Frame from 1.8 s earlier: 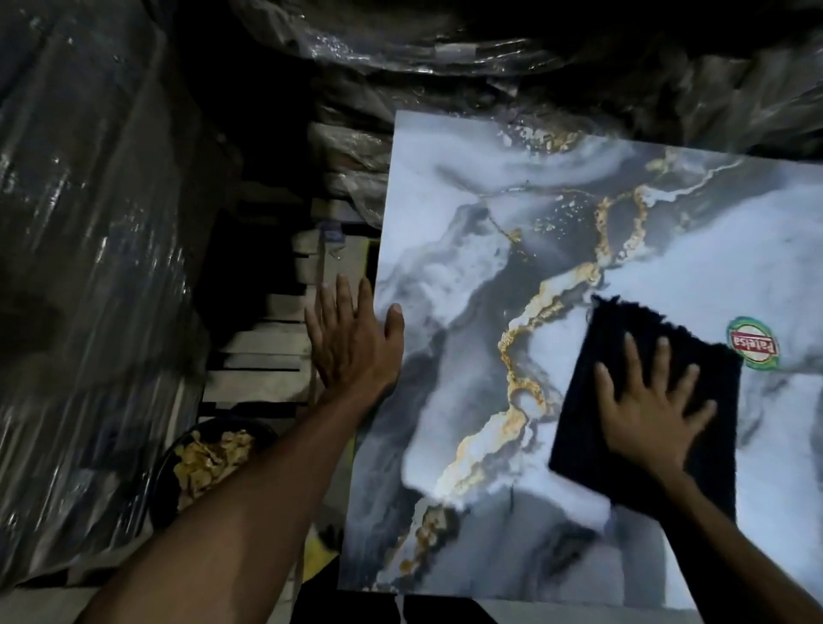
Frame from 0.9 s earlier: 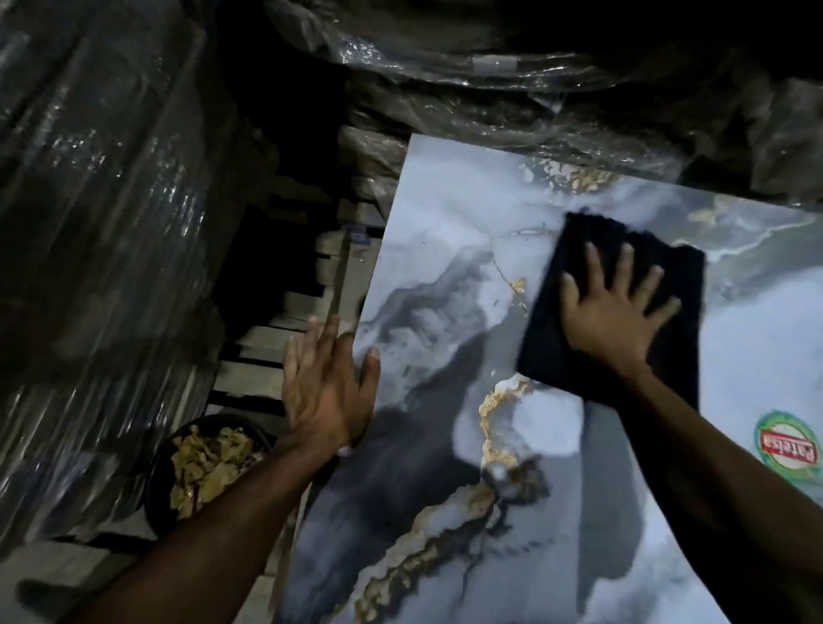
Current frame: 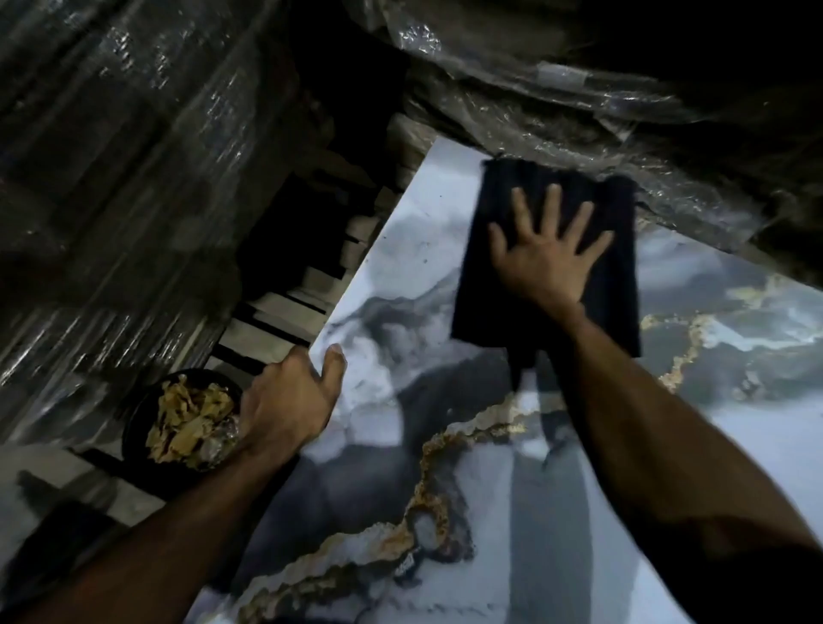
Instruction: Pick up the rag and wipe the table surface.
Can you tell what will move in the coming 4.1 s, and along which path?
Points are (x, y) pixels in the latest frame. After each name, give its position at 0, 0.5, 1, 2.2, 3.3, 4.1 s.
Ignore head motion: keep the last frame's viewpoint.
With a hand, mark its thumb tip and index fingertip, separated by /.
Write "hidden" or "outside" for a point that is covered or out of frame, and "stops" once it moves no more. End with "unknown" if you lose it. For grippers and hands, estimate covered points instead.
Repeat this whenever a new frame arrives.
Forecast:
dark frayed rag: (550, 257) (693, 352) (470, 202) (502, 513) (399, 382) (399, 472)
left hand: (337, 344)/(307, 365) (336, 344)/(310, 367) (334, 342)/(312, 360) (183, 480)/(213, 487) (210, 525)/(220, 535) (233, 557)/(217, 530)
right hand: (491, 230)/(518, 196) (634, 301)/(670, 276) (411, 182)/(430, 148) (433, 487)/(457, 427) (335, 359)/(364, 311) (339, 439)/(373, 387)

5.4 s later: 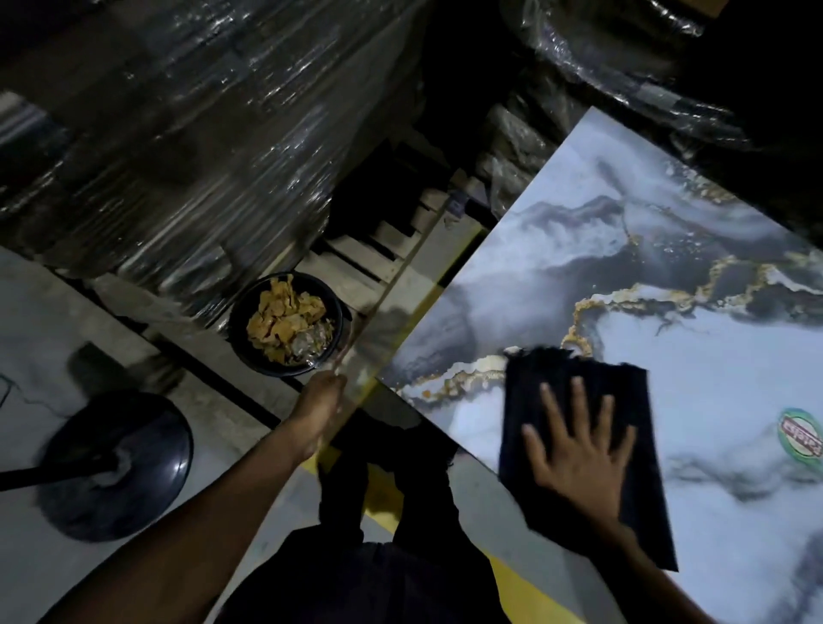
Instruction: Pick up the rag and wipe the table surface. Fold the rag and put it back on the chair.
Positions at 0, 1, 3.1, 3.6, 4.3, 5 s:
dark frayed rag: (583, 455) (476, 386) outside outside outside outside
left hand: (340, 374)/(350, 378) (313, 430)/(321, 430) (707, 554)/(697, 481) outside outside unknown
right hand: (523, 433)/(539, 394) (430, 355)/(452, 317) outside outside outside unknown

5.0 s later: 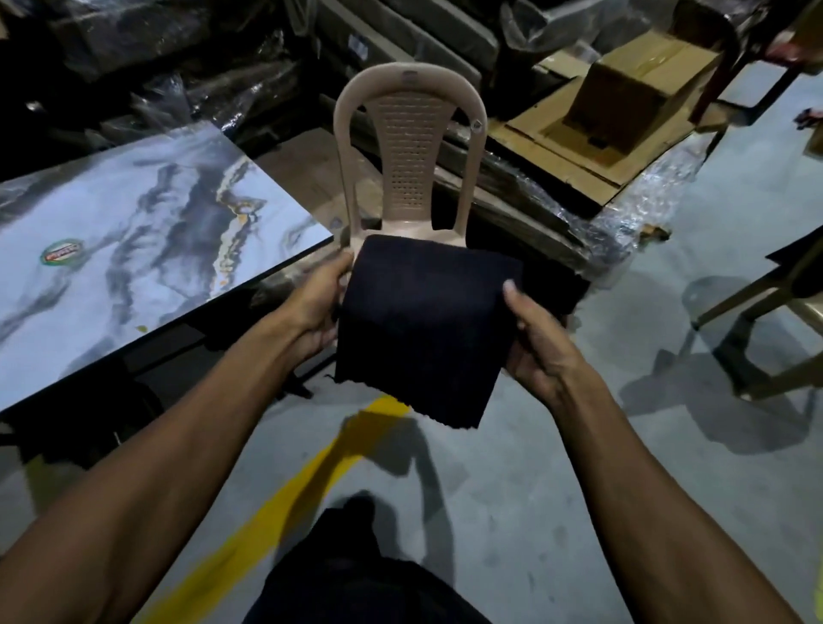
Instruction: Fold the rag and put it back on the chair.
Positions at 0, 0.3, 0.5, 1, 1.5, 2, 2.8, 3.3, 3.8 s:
dark frayed rag: (426, 328) (429, 341) (435, 293) (430, 203) (449, 147) (439, 143) (444, 149) (455, 157) (428, 174)
left hand: (360, 256)/(382, 267) (386, 290)/(396, 280) (393, 274)/(387, 241) (395, 196)/(399, 188) (411, 132)/(412, 131) (420, 132)/(421, 133) (406, 123)/(429, 137) (434, 149)/(432, 147) (408, 166)/(401, 161)
right hand: (494, 294)/(483, 288) (469, 317)/(474, 297) (470, 276)/(487, 253) (469, 206)/(468, 199) (471, 132)/(475, 131) (449, 135)/(451, 128) (444, 141)/(437, 131) (454, 145)/(444, 139) (430, 163)/(428, 169)

